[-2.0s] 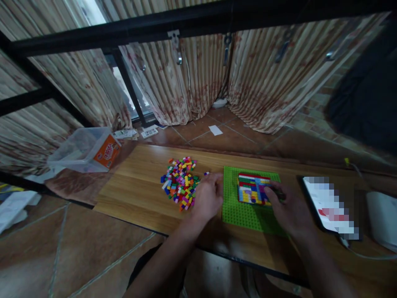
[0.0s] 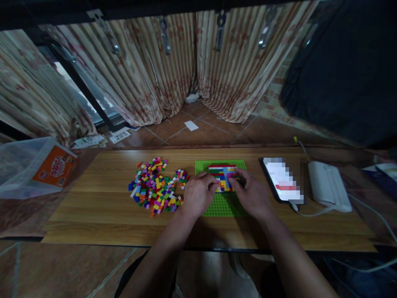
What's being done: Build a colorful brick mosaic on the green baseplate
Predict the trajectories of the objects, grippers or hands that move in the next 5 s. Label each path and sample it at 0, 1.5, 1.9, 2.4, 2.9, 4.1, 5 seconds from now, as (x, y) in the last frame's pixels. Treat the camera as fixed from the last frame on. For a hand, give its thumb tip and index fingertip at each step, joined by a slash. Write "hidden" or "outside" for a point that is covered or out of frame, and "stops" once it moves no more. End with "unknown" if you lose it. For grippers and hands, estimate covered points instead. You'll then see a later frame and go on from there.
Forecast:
left hand: (216, 185)/(218, 186) (211, 186)/(215, 185) (174, 178)/(180, 177) (183, 190)/(189, 192) (207, 185)/(212, 185) (208, 184)/(213, 178) (181, 178)/(185, 175)
right hand: (231, 178)/(233, 170) (228, 176)/(233, 170) (228, 177)/(234, 170) (227, 178)/(234, 171) (227, 178)/(234, 169) (217, 179)/(236, 167) (216, 179)/(233, 168)

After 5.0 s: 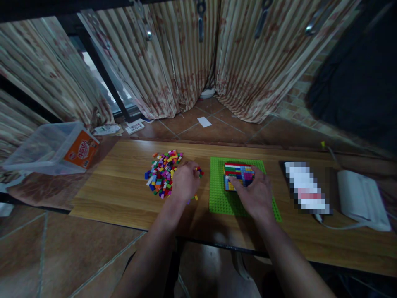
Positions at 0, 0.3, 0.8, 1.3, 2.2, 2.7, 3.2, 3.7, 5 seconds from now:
small purple brick: hidden hidden hidden hidden (208, 169) (228, 178) stops
left hand: (195, 172)/(200, 169) (196, 171)/(199, 169) (196, 171)/(203, 167) (196, 171)/(199, 173) (206, 171)/(208, 172) (226, 180)/(230, 181) stops
right hand: (232, 177)/(251, 167) (232, 176)/(250, 168) (240, 173)/(251, 168) (241, 175)/(249, 169) (242, 175)/(249, 169) (242, 175)/(249, 168) (242, 176)/(249, 168) (241, 176)/(248, 168) (274, 167)/(269, 170)

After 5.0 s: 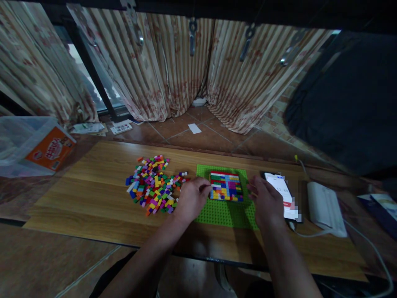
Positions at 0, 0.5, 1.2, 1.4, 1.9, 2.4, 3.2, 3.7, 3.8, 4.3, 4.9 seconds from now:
left hand: (210, 187)/(213, 190) (209, 190)/(214, 183) (206, 191)/(213, 177) (208, 190)/(214, 176) (208, 190)/(214, 173) (208, 189)/(213, 176) (209, 189)/(215, 176) (198, 183)/(202, 170) (189, 176)/(191, 166) (185, 177)/(187, 179) (191, 177)/(196, 179)
right hand: (255, 178)/(251, 180) (250, 178)/(247, 179) (245, 179)/(243, 181) (244, 179)/(242, 180) (242, 179)/(240, 179) (224, 185)/(232, 176) (217, 187)/(228, 175) (216, 186)/(230, 176) (219, 185)/(230, 176) (224, 185)/(231, 179) (227, 183)/(233, 176)

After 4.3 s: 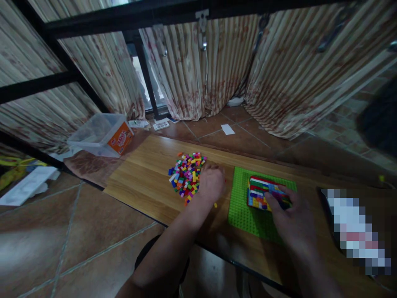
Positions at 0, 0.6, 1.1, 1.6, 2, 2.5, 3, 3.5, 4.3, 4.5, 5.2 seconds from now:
small white brick: hidden (231, 176) (257, 190) (273, 191) (255, 196) (255, 196) (256, 196) (256, 196) (256, 197) (256, 197) hidden
left hand: (222, 176)/(223, 178) (230, 176)/(234, 179) (264, 192)/(258, 191) (248, 186)/(250, 190) (248, 195)/(255, 199) (251, 197)/(256, 204) (251, 197)/(255, 204) (251, 197)/(257, 204) (251, 199)/(258, 204) (252, 200)/(258, 202) (214, 176)/(220, 177)
right hand: (268, 193)/(276, 187) (274, 191)/(280, 184) (262, 194)/(258, 188) (278, 193)/(273, 192) (259, 197)/(255, 196) (260, 196)/(258, 196) (260, 196)/(259, 192) (261, 195)/(259, 193) (262, 195)/(259, 195) (262, 195)/(258, 195) (265, 193)/(262, 193)

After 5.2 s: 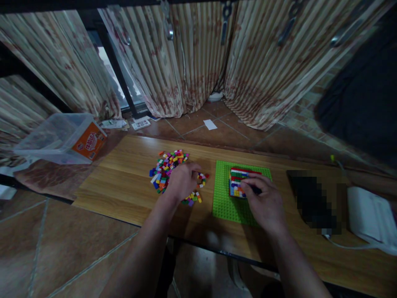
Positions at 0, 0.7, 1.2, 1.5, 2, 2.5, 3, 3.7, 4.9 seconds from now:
left hand: (196, 173)/(202, 173) (223, 183)/(227, 184) (230, 188)/(235, 189) (232, 188)/(235, 187) (232, 188)/(234, 186) (231, 189)/(234, 187) (231, 188)/(235, 185) (220, 176)/(226, 173) (217, 183)/(218, 184)
right hand: (243, 183)/(241, 183) (252, 181)/(249, 182) (252, 181)/(248, 181) (252, 181)/(247, 182) (239, 184)/(239, 184) (238, 184)/(238, 183) (238, 184)/(237, 183) (259, 177)/(255, 179) (219, 188)/(217, 187)

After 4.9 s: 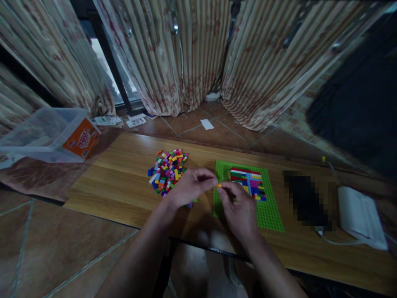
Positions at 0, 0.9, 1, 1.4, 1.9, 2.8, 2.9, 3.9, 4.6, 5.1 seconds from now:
small yellow-orange brick: (220, 185) (254, 184) (253, 185) (240, 190) (246, 188) (239, 191) (239, 191) hidden hidden hidden
left hand: (219, 183)/(219, 184) (229, 187)/(228, 189) (230, 191)/(231, 192) (238, 205)/(244, 197) (242, 209)/(247, 198) (241, 209)/(248, 203) (241, 210)/(248, 202) (244, 193)/(237, 191) (236, 197)/(238, 195) (234, 200)/(241, 192)
right hand: (220, 188)/(218, 187) (257, 186)/(251, 184) (255, 188)/(250, 186) (244, 192)/(238, 192) (251, 189)/(248, 189) (245, 190)/(239, 193) (244, 190)/(239, 193) (239, 192)/(236, 191) (252, 192)/(246, 191) (246, 190)/(241, 194)

